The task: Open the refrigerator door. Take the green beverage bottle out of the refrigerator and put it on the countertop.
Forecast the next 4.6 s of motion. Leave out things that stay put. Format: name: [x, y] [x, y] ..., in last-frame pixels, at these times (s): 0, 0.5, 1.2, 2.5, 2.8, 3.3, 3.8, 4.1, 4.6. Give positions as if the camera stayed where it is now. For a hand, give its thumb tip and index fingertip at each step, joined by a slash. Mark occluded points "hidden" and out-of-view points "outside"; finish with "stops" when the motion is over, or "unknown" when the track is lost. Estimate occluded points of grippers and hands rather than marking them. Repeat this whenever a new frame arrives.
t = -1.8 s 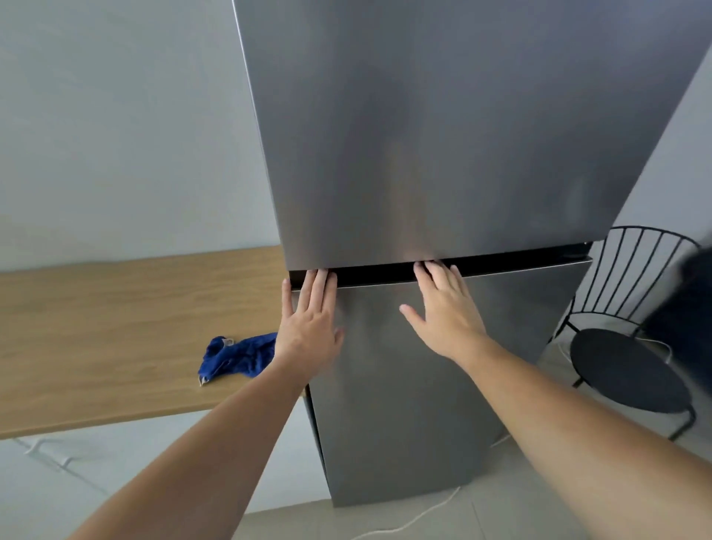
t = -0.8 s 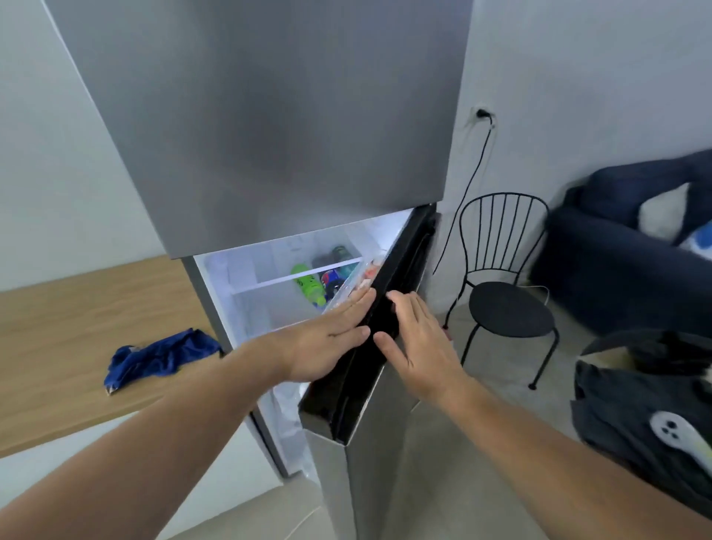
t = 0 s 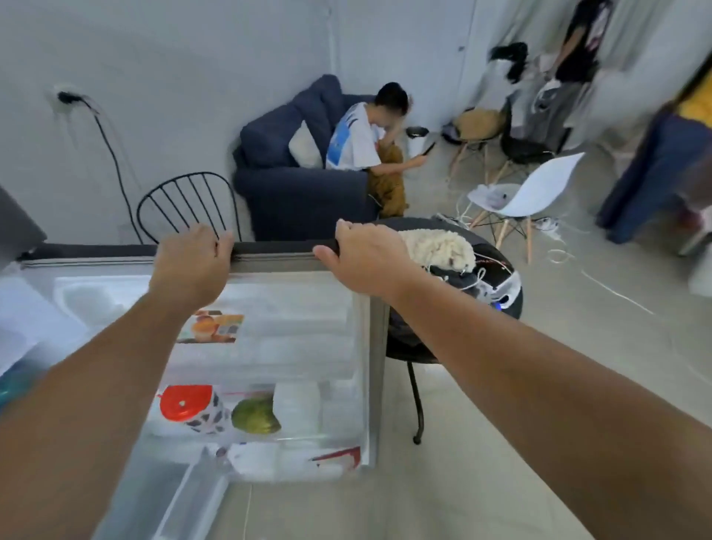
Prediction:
steel lower refrigerator door: [228, 367] [241, 355] [223, 329] stops
left hand: [222, 232]/[215, 257] [235, 226]/[216, 230] outside outside outside outside unknown
right hand: [318, 243]/[345, 233] [323, 225]/[339, 195] [146, 502]/[129, 451] outside [3, 513]/outside outside unknown

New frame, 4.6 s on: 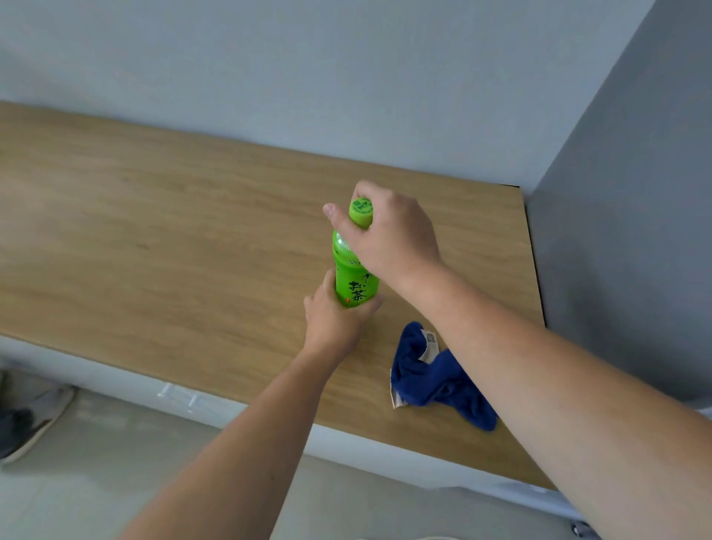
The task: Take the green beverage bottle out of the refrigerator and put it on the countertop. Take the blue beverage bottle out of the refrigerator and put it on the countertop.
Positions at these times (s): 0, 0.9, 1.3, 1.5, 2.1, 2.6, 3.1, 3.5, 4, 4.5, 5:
blue-labelled cola bottle: outside outside outside outside outside outside outside outside [383, 324] [300, 298] [290, 289]
left hand: [380, 288]/[355, 274] outside outside outside outside/[705, 294] outside outside outside [426, 426]/[385, 375] [347, 352]/[313, 323] [423, 464]/[380, 408]
right hand: [327, 203]/[361, 217] outside outside outside outside outside outside unknown

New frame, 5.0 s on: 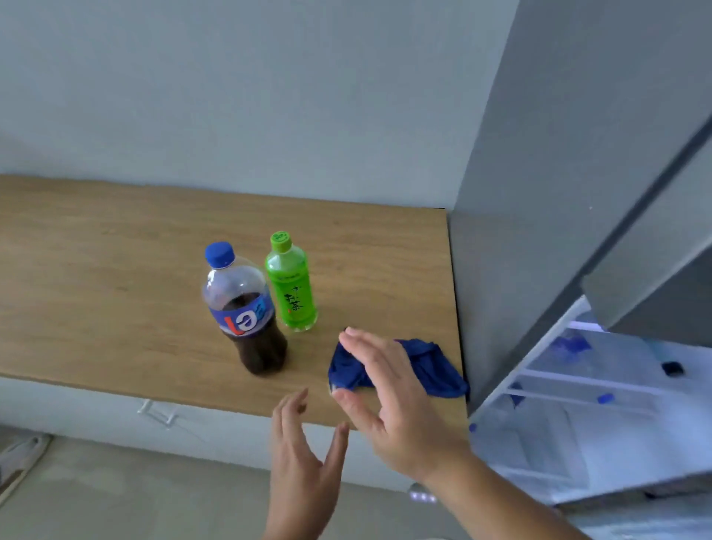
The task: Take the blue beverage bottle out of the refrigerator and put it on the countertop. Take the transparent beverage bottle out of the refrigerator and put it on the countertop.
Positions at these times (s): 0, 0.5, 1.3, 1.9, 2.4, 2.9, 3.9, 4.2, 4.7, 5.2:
clear bottle with black label and teal drink: [664, 356] [664, 356] [671, 330] [673, 415] outside outside [265, 349] [261, 327] [267, 315] [257, 319]
left hand: [345, 425]/[311, 387] [703, 493]/[693, 455] [663, 335]/[650, 313] [636, 352]/[632, 354] outside/[685, 449] outside/[635, 454] [314, 380]/[282, 358] [306, 355]/[273, 334] [300, 354]/[260, 344] [383, 366]/[375, 337]
right hand: [340, 386]/[343, 335] outside [669, 371]/[688, 350] outside outside outside [221, 276]/[224, 278] [224, 264]/[231, 266] [299, 298]/[312, 245] [386, 386]/[387, 348]

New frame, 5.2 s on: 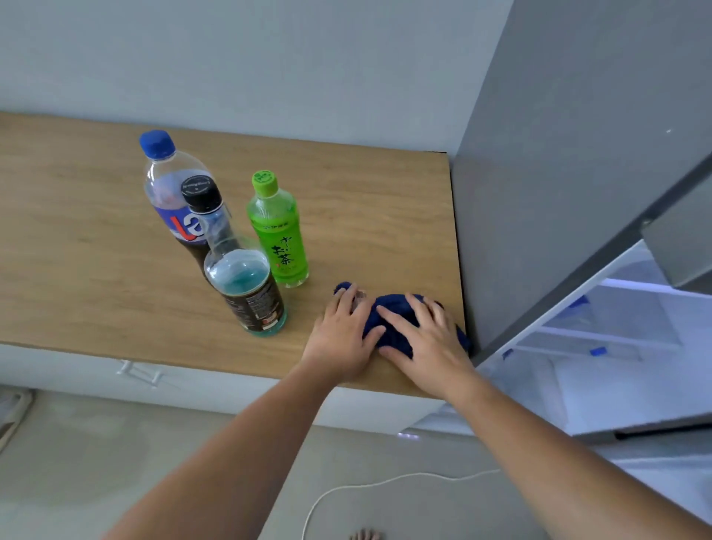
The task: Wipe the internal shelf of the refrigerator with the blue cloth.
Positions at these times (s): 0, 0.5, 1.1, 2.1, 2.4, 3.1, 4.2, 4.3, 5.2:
blue cloth: [395, 321] [535, 407] [592, 312] [579, 322] [561, 269] [499, 268] [547, 300] [510, 279] [532, 284]
left hand: [379, 325]/[370, 294] [531, 437]/[525, 402] [572, 306]/[566, 269] [536, 335]/[488, 290] [532, 327]/[490, 290] [537, 332]/[488, 290] [535, 329]/[492, 292] [535, 330]/[490, 292] [542, 333]/[495, 290]
right hand: [383, 345]/[383, 306] [552, 432]/[534, 404] [619, 325]/[631, 314] [587, 335]/[578, 317] [541, 272]/[539, 262] [490, 276]/[481, 261] [536, 311]/[523, 301] [507, 289]/[494, 277] [523, 295]/[508, 284]

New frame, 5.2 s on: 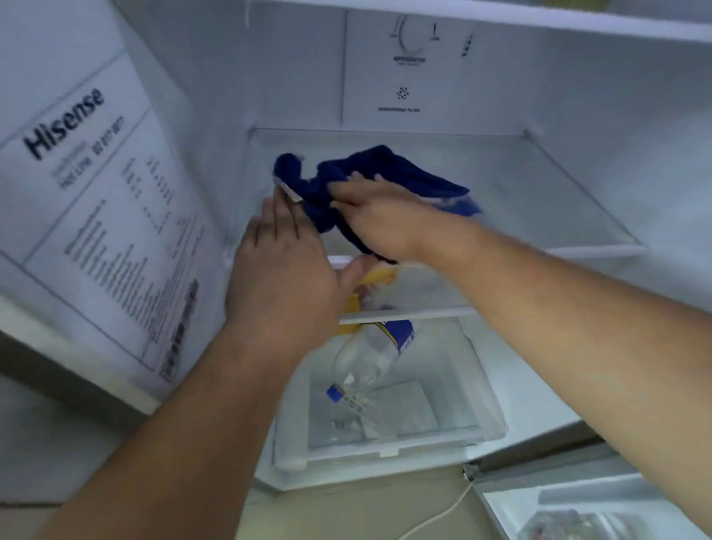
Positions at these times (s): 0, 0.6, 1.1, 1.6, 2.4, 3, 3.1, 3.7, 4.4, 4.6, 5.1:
blue cloth: [362, 178] [510, 156] [317, 152] [321, 168] [416, 205] [342, 135] [304, 135] [390, 196] [423, 519] outside outside
left hand: [373, 254]/[291, 199] [364, 257]/[290, 199] [364, 258]/[280, 196] [359, 255]/[274, 193] [356, 255]/[271, 183] [358, 260]/[278, 193] [358, 257]/[273, 186] [405, 203]/[392, 172] outside/[449, 512] unknown
right hand: [345, 199]/[322, 191] [512, 167]/[513, 161] [337, 169]/[330, 158] [309, 188]/[299, 172] [428, 222]/[402, 197] [321, 163]/[316, 155] [288, 174]/[278, 166] [378, 235]/[387, 173] outside/[447, 441] unknown

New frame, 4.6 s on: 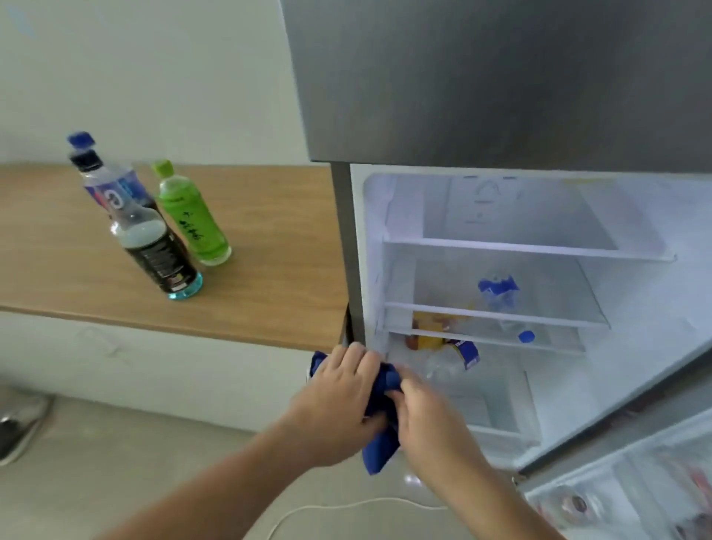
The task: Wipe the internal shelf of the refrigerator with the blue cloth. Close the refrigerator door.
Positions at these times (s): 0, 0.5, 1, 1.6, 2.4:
steel lower refrigerator door: [645, 484] [645, 484] [645, 484] [645, 484] outside
blue cloth: [380, 401] [289, 295] [280, 307] stops
left hand: [384, 410]/[379, 372] [266, 313]/[271, 280] [317, 319]/[323, 264] outside unknown
right hand: [392, 386]/[377, 376] [281, 309]/[289, 292] [329, 320]/[331, 277] unknown

